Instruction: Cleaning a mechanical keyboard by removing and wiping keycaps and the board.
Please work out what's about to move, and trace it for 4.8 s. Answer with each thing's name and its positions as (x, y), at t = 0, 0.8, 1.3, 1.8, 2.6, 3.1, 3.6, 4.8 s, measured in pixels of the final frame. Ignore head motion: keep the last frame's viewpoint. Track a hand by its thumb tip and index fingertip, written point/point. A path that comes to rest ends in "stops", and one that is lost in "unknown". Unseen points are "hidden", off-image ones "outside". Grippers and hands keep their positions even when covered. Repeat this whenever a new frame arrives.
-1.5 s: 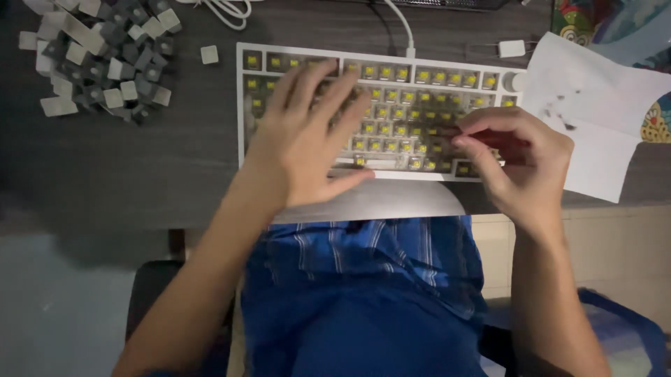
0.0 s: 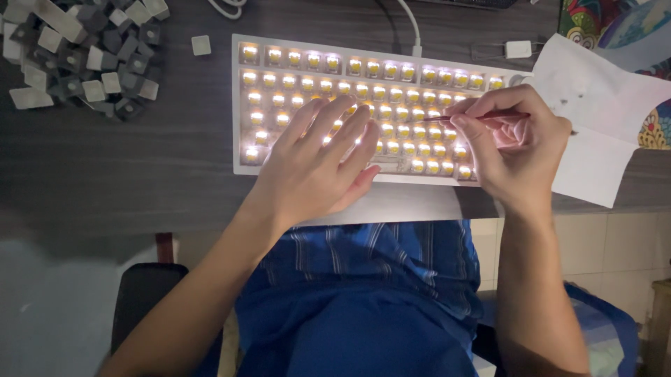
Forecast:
red tweezers: (477, 117) (521, 110) (617, 145) (640, 158) (611, 148) (548, 124) (543, 119) (375, 122)
left hand: (377, 167)/(368, 129) (445, 155)/(440, 114) (575, 133)/(573, 126) (567, 129)/(590, 111) (485, 121)/(503, 97) (361, 137)/(362, 100) (287, 115)/(280, 85) (237, 85)/(246, 54)
right hand: (459, 115)/(474, 116) (532, 97)/(541, 97) (635, 141)/(639, 144) (655, 152)/(657, 158) (605, 147)/(634, 147) (538, 129)/(557, 125) (533, 118)/(556, 117) (365, 128)/(380, 111)

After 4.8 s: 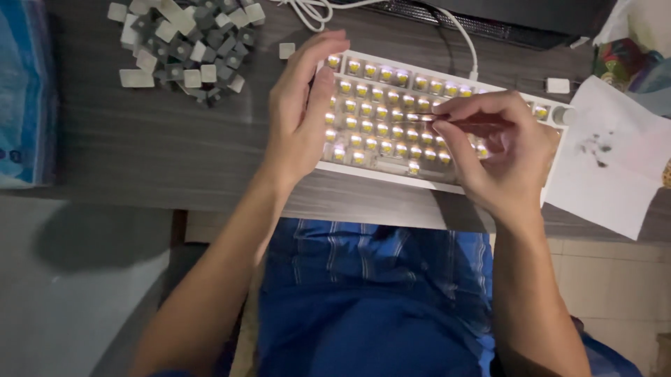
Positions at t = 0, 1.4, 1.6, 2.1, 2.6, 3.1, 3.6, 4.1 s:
red tweezers: (451, 118) (406, 141) (403, 134) (416, 116) (479, 113) (638, 187) (669, 221) (636, 213)
left hand: (330, 72)/(343, 47) (332, 65)/(346, 43) (333, 64)/(346, 40) (313, 57)/(332, 45) (392, 130)/(401, 97) (577, 151)/(575, 148) (615, 174)/(633, 172) (607, 160)/(634, 163)
right hand: (439, 123)/(458, 109) (393, 147)/(405, 136) (392, 140)/(405, 131) (407, 116)/(427, 106) (466, 110)/(491, 110) (620, 180)/(653, 184) (659, 221)/outside (631, 222)/(639, 227)

